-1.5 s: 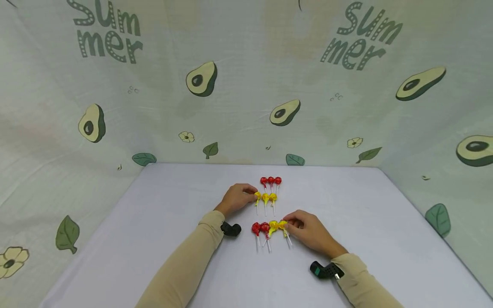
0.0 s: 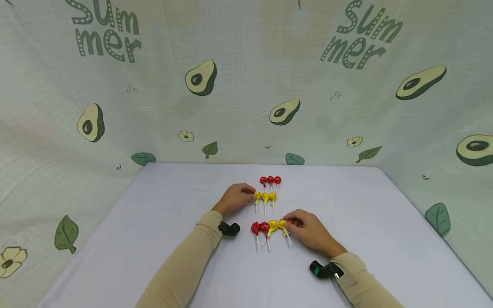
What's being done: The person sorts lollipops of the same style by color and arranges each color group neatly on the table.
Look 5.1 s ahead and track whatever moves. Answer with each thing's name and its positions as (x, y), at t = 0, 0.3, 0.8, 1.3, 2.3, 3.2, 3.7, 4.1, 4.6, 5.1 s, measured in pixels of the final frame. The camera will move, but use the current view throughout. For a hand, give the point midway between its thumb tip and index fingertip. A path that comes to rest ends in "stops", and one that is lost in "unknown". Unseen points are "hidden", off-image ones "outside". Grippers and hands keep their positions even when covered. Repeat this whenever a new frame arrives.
yellow lollipop: (284, 227) (284, 227) (284, 227) (282, 228) (285, 227) (287, 223) (288, 219) (290, 208) (286, 195) (281, 189)
left hand: (257, 197) (255, 196) (252, 207) (255, 222) (258, 227) stops

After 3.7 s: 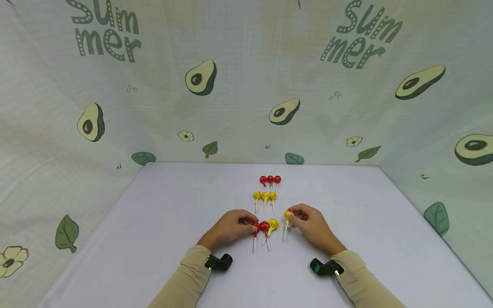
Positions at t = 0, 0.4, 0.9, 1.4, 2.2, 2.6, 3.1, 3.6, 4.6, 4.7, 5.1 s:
yellow lollipop: (288, 218) (290, 208) (286, 194) (280, 189) (279, 192) (279, 190) (281, 193) (279, 196) stops
right hand: (290, 217) (292, 207) (288, 191) (283, 185) (280, 190) (280, 187) (281, 193) stops

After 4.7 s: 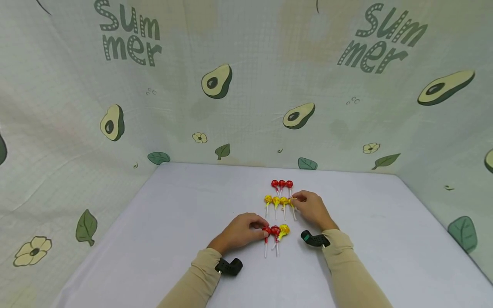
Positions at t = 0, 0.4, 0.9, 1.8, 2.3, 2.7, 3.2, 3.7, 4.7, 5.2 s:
red lollipop: (267, 233) (266, 233) (266, 233) (265, 231) (262, 222) (261, 220) (258, 207) (255, 196) (261, 182) (264, 182)
left hand: (270, 234) (270, 234) (270, 234) (268, 230) (265, 221) (265, 218) (260, 205) (256, 194) (262, 180) (265, 180)
right hand: (295, 201) (297, 200) (301, 202) (289, 226) (284, 232) stops

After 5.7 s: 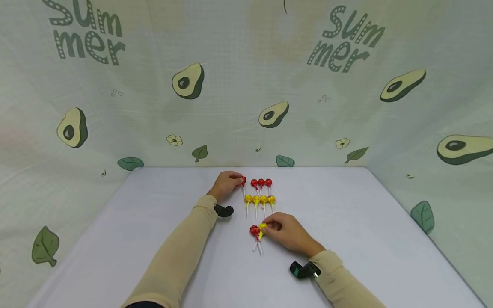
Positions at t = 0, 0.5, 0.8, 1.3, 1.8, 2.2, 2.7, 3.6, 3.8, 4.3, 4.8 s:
left hand: (244, 180) (246, 180) (247, 181) (248, 182) (247, 182) (245, 181) (238, 182) (250, 229) (250, 231) (255, 233) (255, 235)

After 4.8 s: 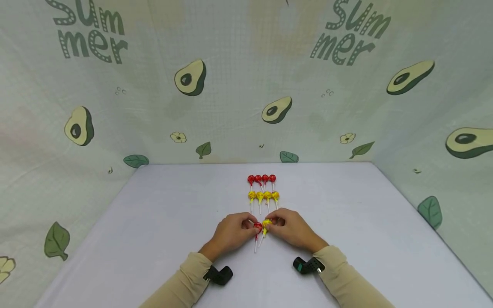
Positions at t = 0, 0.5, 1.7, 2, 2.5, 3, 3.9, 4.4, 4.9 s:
yellow lollipop: (266, 227) (266, 226) (269, 221) (270, 219) (276, 212) (283, 205) (285, 195) stops
right hand: (268, 227) (268, 227) (272, 222) (273, 219) (280, 212) (287, 204) (289, 191) stops

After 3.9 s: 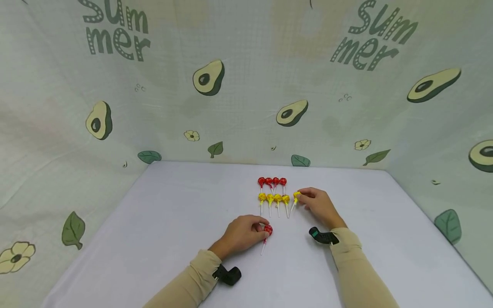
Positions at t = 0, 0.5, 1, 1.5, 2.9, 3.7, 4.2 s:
red lollipop: (267, 233) (268, 233) (268, 233) (267, 233) (267, 230) (267, 228) (279, 211)
left hand: (270, 234) (270, 235) (270, 235) (270, 234) (270, 232) (271, 229) (283, 209)

